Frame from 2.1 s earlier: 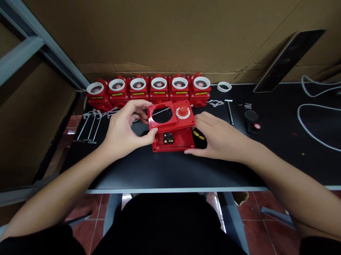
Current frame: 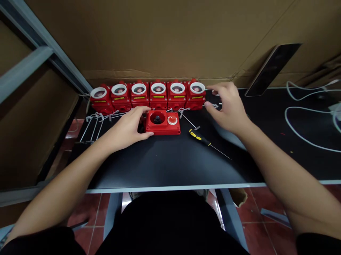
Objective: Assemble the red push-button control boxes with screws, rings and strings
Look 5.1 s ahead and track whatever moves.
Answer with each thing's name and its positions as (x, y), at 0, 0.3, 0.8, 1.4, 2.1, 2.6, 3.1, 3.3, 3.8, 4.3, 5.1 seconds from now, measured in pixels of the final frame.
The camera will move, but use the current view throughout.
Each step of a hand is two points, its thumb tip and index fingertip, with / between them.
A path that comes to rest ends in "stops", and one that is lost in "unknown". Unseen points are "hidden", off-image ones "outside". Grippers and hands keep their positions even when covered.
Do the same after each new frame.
red cover with round opening and button: (164, 120) (160, 120) (162, 119) (156, 118) (145, 112) stops
red box base with black switch block: (164, 131) (161, 131) (162, 130) (157, 129) stops
assembled red control box with white ring: (196, 95) (196, 95) (197, 98) (197, 98) (197, 98) (197, 98) (198, 103) (199, 103) (201, 99) stops
small T-shaped metal hammer: (191, 123) (191, 123) (191, 123) (188, 120) (201, 117) (193, 136) (181, 152) (182, 150) (196, 116) (195, 114) (198, 113)
white string: (182, 111) (182, 111) (182, 111) (182, 111) (193, 108) (194, 114) (182, 128) (183, 127) (188, 111) (193, 108) (199, 109)
left hand: (151, 134)/(151, 112) (147, 133)/(149, 113) (149, 132)/(149, 110) (143, 132)/(141, 107) (143, 132)/(141, 107) (158, 142)/(164, 141) (176, 150)/(176, 141) (175, 144)/(177, 136) (176, 116)/(179, 111) (187, 117)/(188, 115) (186, 113)/(188, 119)
right hand: (202, 104)/(199, 90) (196, 106)/(194, 90) (200, 99)/(196, 92) (193, 126)/(196, 127) (205, 131)/(209, 130) (191, 156)/(194, 149) (179, 172)/(179, 163) (183, 169)/(182, 160) (199, 126)/(200, 127) (195, 118)/(199, 126) (198, 115)/(192, 124)

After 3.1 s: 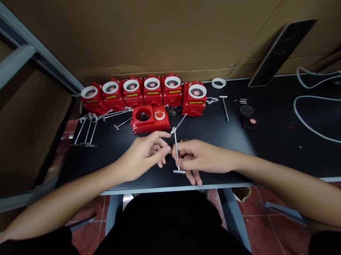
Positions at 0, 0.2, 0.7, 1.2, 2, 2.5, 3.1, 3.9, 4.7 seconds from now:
small T-shaped metal hammer: (177, 152) (178, 149) (193, 113) (192, 111) (194, 109) hidden hidden hidden (206, 136)
white string: (176, 127) (178, 126) (183, 108) (189, 104) (195, 105) (187, 108) (191, 109) (190, 116) (187, 117)
left hand: (172, 150)/(172, 140) (171, 144)/(173, 134) (171, 114)/(175, 108) (183, 114)/(185, 112) (181, 110)/(184, 116) (178, 118)/(175, 122) (184, 117)/(181, 122) (186, 112)/(196, 111) (187, 116)/(187, 109)
right hand: (175, 173)/(176, 163) (179, 170)/(178, 161) (197, 123)/(198, 124) (191, 114)/(197, 122) (193, 112)/(188, 121) (194, 110)/(188, 120) (191, 113)/(193, 118) (187, 120)/(193, 128) (186, 128)/(186, 126)

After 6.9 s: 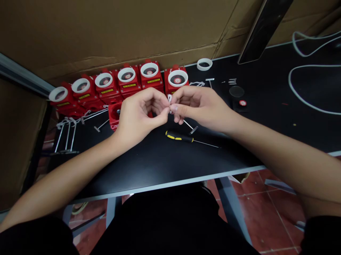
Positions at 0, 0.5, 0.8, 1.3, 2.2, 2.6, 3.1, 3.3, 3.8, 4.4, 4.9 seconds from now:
assembled red control box with white ring: (177, 80) (177, 80) (177, 80) (177, 80) (177, 80) (177, 80) (177, 80) (177, 80) (177, 80) (177, 80) (177, 89)
small T-shaped metal hammer: (188, 125) (189, 126) (189, 126) (191, 131) (184, 121) (185, 121) (192, 132) (192, 132) (185, 122) (188, 123) (187, 124)
white string: (170, 103) (171, 108) (169, 109) (169, 118) (171, 118) (170, 116) (174, 112) (175, 117) (171, 117) stops
left hand: (171, 114)/(169, 110) (167, 115)/(169, 112) (165, 114)/(167, 115) (162, 118)/(165, 120) (168, 123)/(166, 121) (169, 122)/(165, 120) (169, 115)/(171, 115) (168, 114)/(172, 117) (164, 119)/(164, 121) (158, 122)/(158, 123) (154, 124)/(155, 122)
right hand: (162, 117)/(171, 110) (161, 119)/(171, 113) (161, 120)/(171, 114) (162, 126)/(171, 118) (171, 120)/(172, 121) (170, 119)/(173, 125) (181, 109)/(177, 116) (180, 111)/(178, 118) (176, 115)/(174, 121) (182, 114)/(178, 119) (183, 114)/(182, 116)

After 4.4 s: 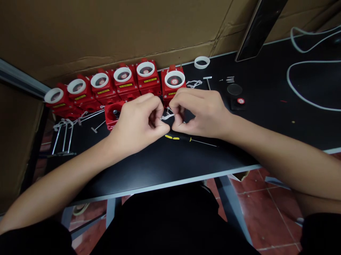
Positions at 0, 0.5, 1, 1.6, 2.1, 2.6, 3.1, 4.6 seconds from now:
assembled red control box with white ring: (174, 84) (174, 89) (174, 94) stops
small T-shaped metal hammer: (185, 123) (184, 124) (184, 125) (184, 125) (184, 125) (177, 120) (193, 132) (214, 68)
white string: (167, 115) (167, 116) (163, 111) (170, 104) (187, 124) (167, 127) (178, 119) (169, 123)
left hand: (156, 123)/(155, 123) (151, 124)/(152, 122) (157, 110)/(156, 112) (160, 108)/(153, 108) (168, 130)/(167, 139) (177, 166)/(173, 174) (168, 126)/(167, 134) (176, 143)/(173, 149)
right hand: (179, 114)/(176, 119) (180, 114)/(179, 116) (168, 121)/(167, 114) (168, 103)/(180, 102) (187, 76)/(190, 90) (181, 123)/(187, 126) (185, 134)/(191, 132) (223, 66)/(220, 66)

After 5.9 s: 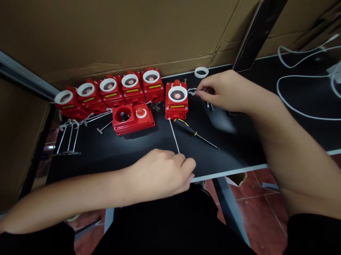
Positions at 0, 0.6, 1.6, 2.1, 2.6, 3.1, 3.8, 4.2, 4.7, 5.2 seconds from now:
assembled red control box with white ring: (177, 100) (177, 100) (186, 105) (212, 85) (142, 158) (128, 149) (128, 139) stops
white string: (174, 137) (173, 150) (173, 148) (218, 124) (180, 159) (170, 157) (157, 152) (161, 154) stops
black and yellow screwdriver: (192, 132) (192, 132) (223, 96) hidden (199, 122) (189, 115) (169, 160) (188, 128) (185, 127) (184, 127)
left hand: (187, 171)/(179, 175) (173, 211)/(174, 215) (176, 101)/(180, 102) (198, 98)/(192, 94) (144, 162)/(143, 146) (124, 154)/(134, 135) (128, 151)/(128, 128) (126, 155)/(129, 131) (125, 152)/(128, 130) (126, 149)/(130, 125)
right hand: (198, 94)/(197, 100) (186, 120)/(201, 124) (210, 109)/(217, 111) unknown

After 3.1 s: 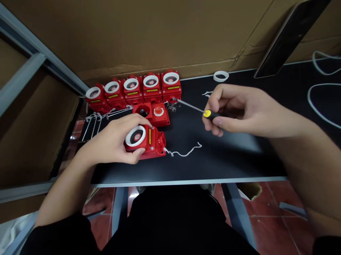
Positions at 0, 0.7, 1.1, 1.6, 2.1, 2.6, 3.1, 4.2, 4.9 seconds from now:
assembled red control box with white ring: (145, 142) (147, 133) (146, 135) (146, 135) (144, 134) (144, 129) stops
white string: (184, 154) (171, 148) (175, 150) stops
black and yellow screwdriver: (208, 114) (182, 157) (204, 128) (202, 127) (200, 126) (197, 129) (193, 128) (194, 127) (195, 122)
left hand: (140, 146)/(151, 130) (144, 144)/(147, 122) (142, 147)/(148, 125) (141, 145)/(147, 124) (142, 142)/(148, 121) (147, 136)/(146, 117) (148, 139)/(148, 120) (147, 137)/(146, 119) (146, 136)/(147, 119)
right hand: (203, 130)/(217, 114) (175, 166)/(178, 164) (198, 133)/(203, 132) (199, 131)/(201, 132) (194, 135)/(196, 131) (192, 133)/(204, 139) (192, 130)/(199, 136) (193, 129)/(194, 132) (193, 130)/(192, 127)

